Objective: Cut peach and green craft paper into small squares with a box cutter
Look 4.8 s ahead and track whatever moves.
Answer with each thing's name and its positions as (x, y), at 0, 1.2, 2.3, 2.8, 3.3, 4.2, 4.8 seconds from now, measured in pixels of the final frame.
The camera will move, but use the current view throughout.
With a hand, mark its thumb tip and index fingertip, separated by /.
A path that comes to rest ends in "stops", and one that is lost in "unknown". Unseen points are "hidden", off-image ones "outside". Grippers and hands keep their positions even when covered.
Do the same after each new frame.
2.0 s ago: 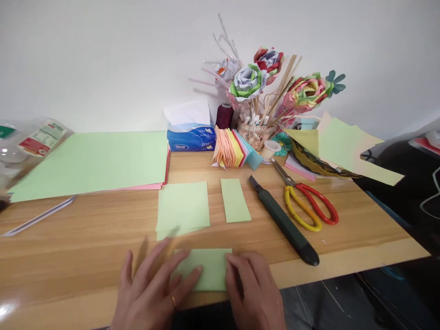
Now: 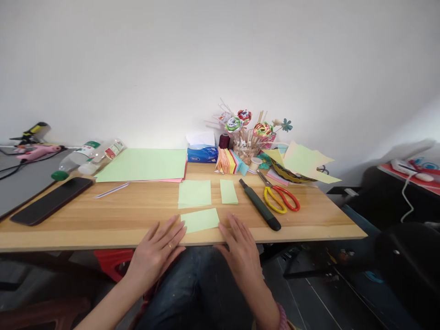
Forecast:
dark green box cutter: (261, 206) (259, 201) (236, 270) (238, 270) (241, 267) (236, 251) (238, 249)
small green paper: (199, 220) (196, 217) (206, 222) (208, 219) (208, 219) (210, 218) (211, 217)
left hand: (182, 243)/(189, 229) (186, 242)/(194, 222) (199, 241)/(206, 222) (200, 241)/(208, 221) (204, 245)/(209, 222) unknown
right hand: (221, 241)/(220, 225) (263, 209)/(264, 204) (271, 306)/(241, 275) (274, 306)/(243, 273) (272, 302)/(245, 272) (252, 274)/(240, 250) (257, 273)/(243, 249)

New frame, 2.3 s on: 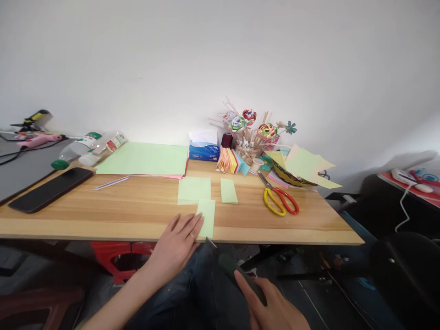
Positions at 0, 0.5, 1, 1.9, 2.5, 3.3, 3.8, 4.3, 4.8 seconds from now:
dark green box cutter: (232, 269) (235, 269) (237, 266) (233, 249) (236, 248) (235, 240) (233, 234) (233, 222) (246, 238)
right hand: (266, 306)/(237, 274) (268, 306)/(239, 272) (266, 302)/(241, 271) (248, 273)/(237, 249) (253, 273)/(241, 248) (253, 265)/(239, 241) (246, 256)/(236, 234) (246, 243)/(237, 222) (264, 264)/(251, 239)

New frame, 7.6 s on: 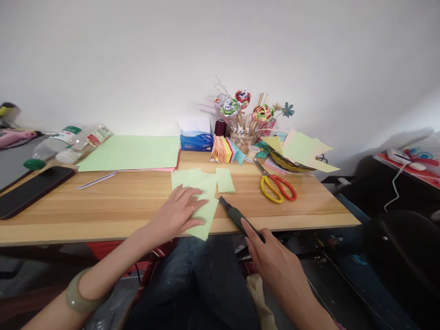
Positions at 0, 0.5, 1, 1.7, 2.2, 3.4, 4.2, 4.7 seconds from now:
dark green box cutter: (239, 218) (258, 218) (268, 213) (257, 190) stops
small green paper: (203, 217) (201, 208) (226, 180) (229, 175) stops
small green paper: (201, 183) (201, 183) (201, 183) (196, 212) (205, 219) (193, 207) stops
small green paper: (179, 179) (179, 179) (179, 179) (179, 193) (181, 187) (168, 179) stops
left hand: (204, 220)/(205, 203) (184, 218)/(200, 206) (222, 198)/(221, 177) (183, 239)/(189, 219) (171, 217)/(168, 189) (179, 214)/(174, 210) (173, 215)/(179, 211) (170, 223)/(180, 217)
right hand: (252, 239)/(244, 219) (273, 242)/(264, 218) (281, 236)/(275, 213) (222, 213)/(225, 192) (220, 236)/(214, 222) (212, 205)/(215, 200) (211, 203)/(210, 212) (213, 203)/(210, 210)

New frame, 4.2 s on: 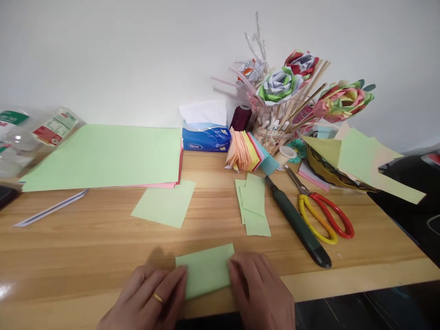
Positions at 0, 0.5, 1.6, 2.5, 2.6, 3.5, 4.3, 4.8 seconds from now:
small green paper: (206, 270) (207, 270) (206, 268) (218, 281) (219, 283) (240, 294) (215, 315) (197, 300)
left hand: (174, 279)/(182, 265) (170, 291)/(184, 274) unknown
right hand: (236, 262)/(231, 266) (238, 260)/(230, 264) (234, 263)/(228, 253) (246, 282)/(235, 261) (235, 305)/(227, 276) (237, 311)/(248, 276) (240, 306)/(242, 274) (297, 251)/(303, 223)

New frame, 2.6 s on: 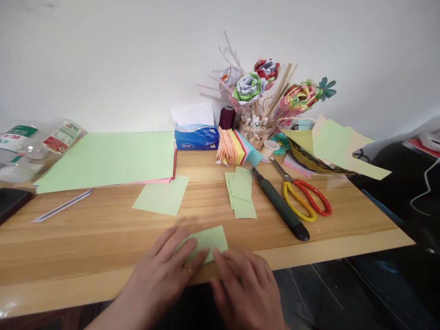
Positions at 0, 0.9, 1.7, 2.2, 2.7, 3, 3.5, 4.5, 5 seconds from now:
dark green box cutter: (280, 205) (280, 205) (280, 205) (280, 205) (276, 194) (266, 255) (235, 290) (235, 290) (232, 275)
small green paper: (205, 245) (221, 241) (203, 248) (188, 239) (191, 236) (191, 231) stops
left hand: (198, 262)/(206, 252) (166, 294)/(190, 268) (175, 290)/(190, 268) (196, 298)/(193, 259) (183, 239)/(195, 222) (192, 238)/(203, 217) (192, 240)/(203, 215) (197, 245)/(204, 218) (194, 242)/(200, 211)
right hand: (223, 269)/(216, 249) (228, 280)/(236, 249) (230, 276)/(230, 248) (276, 225)/(281, 202) (283, 206)/(285, 200) (289, 283)/(277, 248) (270, 316)/(243, 287) (264, 311)/(241, 282) (252, 295)/(232, 263)

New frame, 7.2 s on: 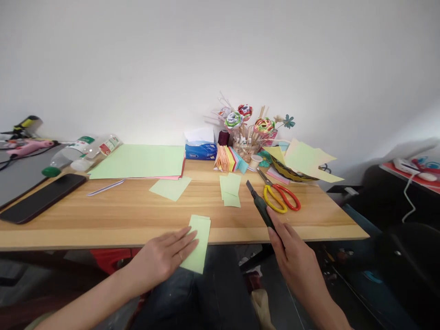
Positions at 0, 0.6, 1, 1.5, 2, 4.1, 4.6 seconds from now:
dark green box cutter: (263, 208) (281, 204) (270, 186) (275, 194) stops
small green paper: (196, 244) (231, 187) stops
small green paper: (170, 188) (170, 188) (182, 192) (188, 231) (189, 217) (194, 210) (194, 209)
left hand: (184, 250)/(199, 238) (217, 193)/(218, 179) (190, 214)/(187, 196) (171, 244)/(191, 235) (175, 226)/(177, 230) unknown
right hand: (272, 231)/(267, 208) (290, 224)/(289, 205) (274, 195)/(278, 188) (208, 268)/(204, 232) (213, 223)/(209, 220) (213, 215)/(210, 221) (212, 216)/(209, 210)

